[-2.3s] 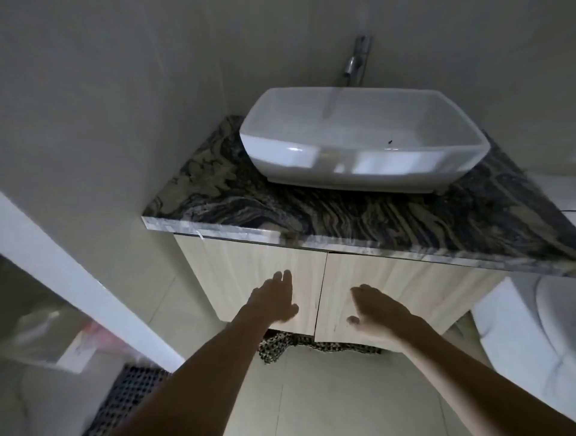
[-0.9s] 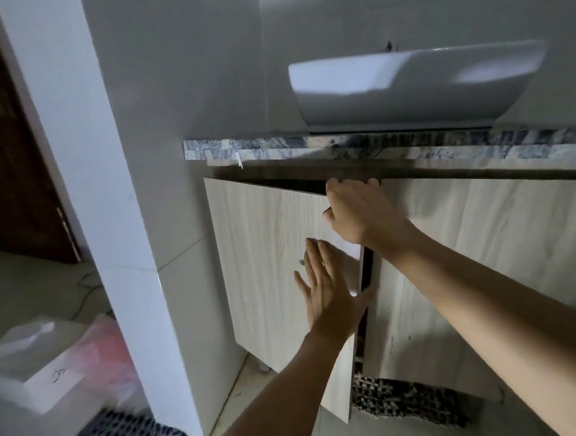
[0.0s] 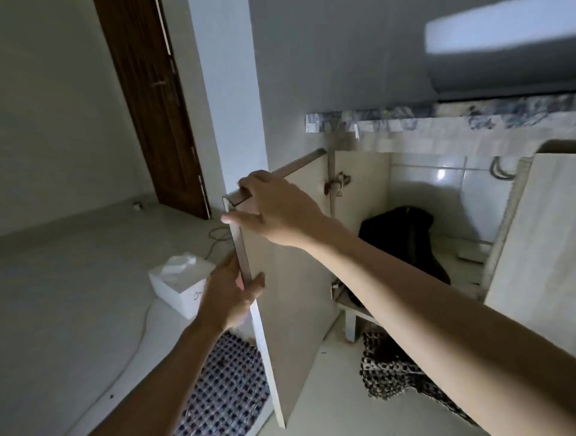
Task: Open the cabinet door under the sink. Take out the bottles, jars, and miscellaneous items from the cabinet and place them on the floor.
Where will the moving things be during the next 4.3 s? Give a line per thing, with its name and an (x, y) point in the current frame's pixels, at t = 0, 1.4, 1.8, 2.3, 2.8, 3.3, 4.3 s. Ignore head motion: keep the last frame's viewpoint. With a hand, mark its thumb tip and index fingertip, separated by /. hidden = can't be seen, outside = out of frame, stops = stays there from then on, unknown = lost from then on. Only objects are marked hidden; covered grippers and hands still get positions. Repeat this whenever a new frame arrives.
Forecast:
light wood cabinet door: (288, 279) (311, 226) stops
light wood cabinet door: (540, 252) outside outside outside outside outside outside
left hand: (267, 275)/(263, 260) (541, 218)/(549, 207) (548, 211)/(547, 204) outside outside unknown
right hand: (222, 214)/(241, 196) outside (569, 188)/outside outside outside unknown

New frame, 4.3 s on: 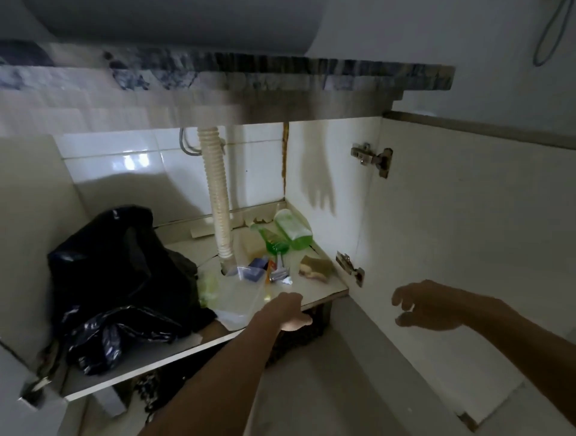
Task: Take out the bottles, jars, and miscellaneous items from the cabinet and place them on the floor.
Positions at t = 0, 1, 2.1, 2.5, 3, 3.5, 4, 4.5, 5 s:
large pump bottle of green soap: (293, 228) (291, 225) (306, 232) (343, 294) (351, 383) (344, 386) (349, 384) (354, 381) (354, 381)
left hand: (311, 317)/(301, 298) (287, 221)/(285, 222) (309, 209)/(303, 221) (348, 265)/(342, 263) (365, 398)/(347, 350) (336, 410)/(328, 363) (304, 375)/(295, 349) (271, 280)/(269, 274) (264, 234)/(245, 230)
right hand: (391, 315)/(390, 299) (292, 232)/(300, 229) (314, 234)/(327, 232) (351, 273)/(356, 271) (346, 382)/(349, 350) (345, 399)/(350, 369) (345, 394)/(353, 394) (304, 280)/(306, 281) (273, 248)/(280, 238)

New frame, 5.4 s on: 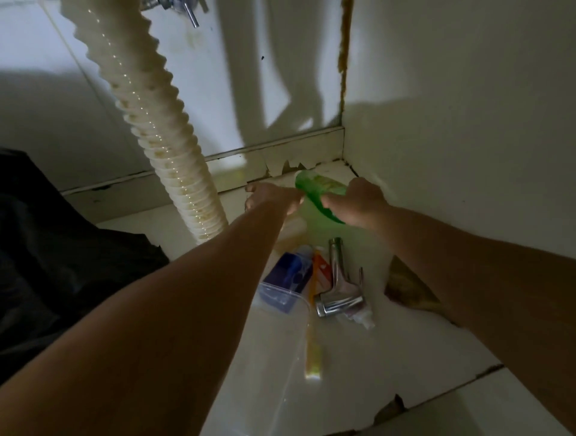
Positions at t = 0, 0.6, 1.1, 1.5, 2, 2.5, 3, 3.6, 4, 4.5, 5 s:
slim green bottle with white cap: (324, 194) (438, 261) hidden hidden outside outside outside outside stops
square pale yellow pump bottle: (290, 229) (354, 270) hidden hidden hidden outside outside hidden hidden hidden hidden
left hand: (301, 198)/(249, 188) (351, 220)/(312, 222) unknown
right hand: (320, 194)/(343, 198) (469, 244)/(432, 251) unknown

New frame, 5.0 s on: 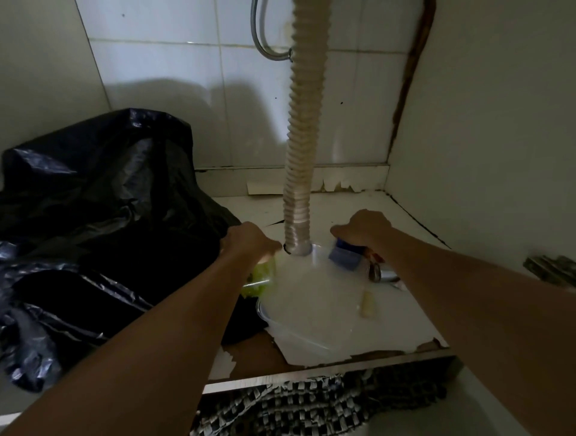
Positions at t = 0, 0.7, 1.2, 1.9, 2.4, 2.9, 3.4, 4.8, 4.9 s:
small yellow-green pump bottle: (258, 274) (305, 317) outside outside outside stops
small dark blue bottle: (347, 252) (438, 323) outside outside outside stops
brown and pink sponge: (469, 277) (469, 277) (469, 277) (469, 277) (469, 277) (462, 275) (456, 273) outside outside
transparent plastic box: (311, 301) (311, 301) (311, 301) (311, 301) (311, 301) (311, 301) (313, 295) outside outside
left hand: (279, 242)/(258, 244) (335, 280)/(275, 234) outside outside outside outside (353, 329)/(338, 298) unknown
right hand: (333, 228)/(355, 237) (451, 318)/(457, 296) outside outside outside (488, 357)/(495, 364) (485, 297)/(480, 289) unknown

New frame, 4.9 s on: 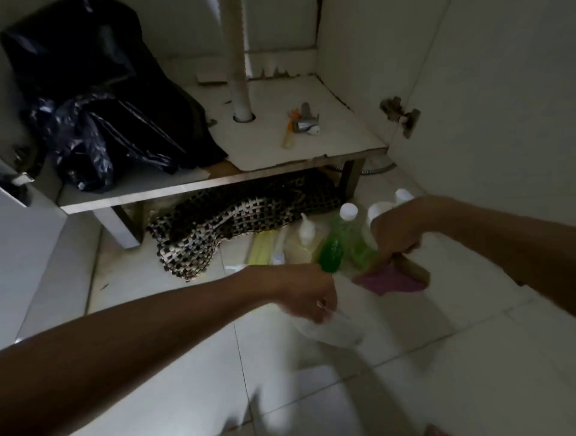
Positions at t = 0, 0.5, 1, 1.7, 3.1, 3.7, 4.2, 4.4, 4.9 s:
brown and pink sponge: (392, 276) (362, 295) (380, 293) stops
transparent plastic box: (326, 319) (318, 316) (366, 293) stops
orange toothbrush: (291, 130) (291, 130) (291, 130) (289, 122) (272, 258) (215, 399) (294, 335) (298, 321) (295, 313)
chrome sprayer head: (306, 120) (306, 120) (306, 120) (303, 118) (323, 157) (259, 333) (298, 299) (314, 293) (318, 297)
red and white toothpaste tube: (301, 122) (301, 122) (301, 122) hidden (320, 190) (249, 371) (292, 333) (309, 320) (325, 333)
left hand: (322, 314)/(327, 314) (291, 346)/(302, 329) (280, 150)/(277, 154) (290, 138)/(280, 135) (256, 293)/(261, 287) (204, 423)/(206, 420) (300, 358)/(300, 360) (309, 343)/(304, 344) (300, 347)/(288, 346)
right hand: (370, 269)/(398, 260) (366, 311)/(365, 307) (340, 133)/(344, 136) (299, 124)/(302, 116) (339, 180)/(329, 172) (271, 353)/(261, 353) (304, 311)/(307, 299) (315, 294)/(318, 288) (327, 284)/(334, 288)

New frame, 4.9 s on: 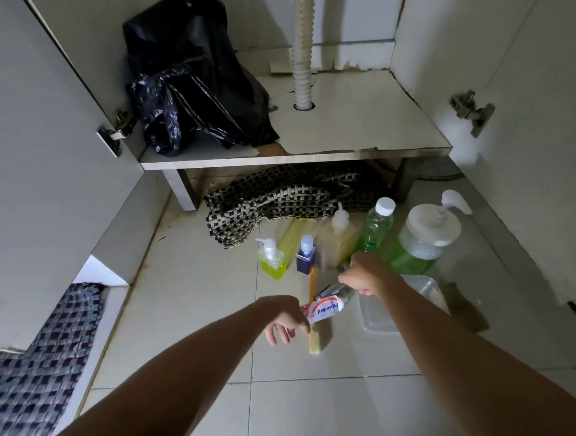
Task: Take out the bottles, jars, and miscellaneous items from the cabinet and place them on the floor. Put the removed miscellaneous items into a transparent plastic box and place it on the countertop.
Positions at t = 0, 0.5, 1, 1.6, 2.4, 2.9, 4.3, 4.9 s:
transparent plastic box: (400, 304) (400, 304) (400, 304) (400, 304) (400, 304) (400, 304) (400, 304) (390, 344)
red and white toothpaste tube: (322, 309) (322, 309) (322, 309) (322, 309) (322, 309) (322, 309) (322, 309) (324, 330)
black plastic bag: (193, 81) (193, 81) (191, 80) (195, 92) (186, 205) (177, 348) (146, 382) (146, 382)
left hand: (308, 330)/(299, 328) (200, 169)/(202, 165) (180, 120)/(181, 129) (179, 114)/(199, 121) (130, 223)/(129, 218) (119, 350)/(91, 367) (374, 326)/(354, 332) (359, 370)/(354, 362)
right hand: (347, 276)/(353, 281) (262, 185)/(270, 182) (212, 141)/(229, 86) (218, 143)/(211, 144) (221, 173)/(235, 166) (180, 303)/(188, 296) (347, 293)/(340, 296) (339, 307)/(333, 301)

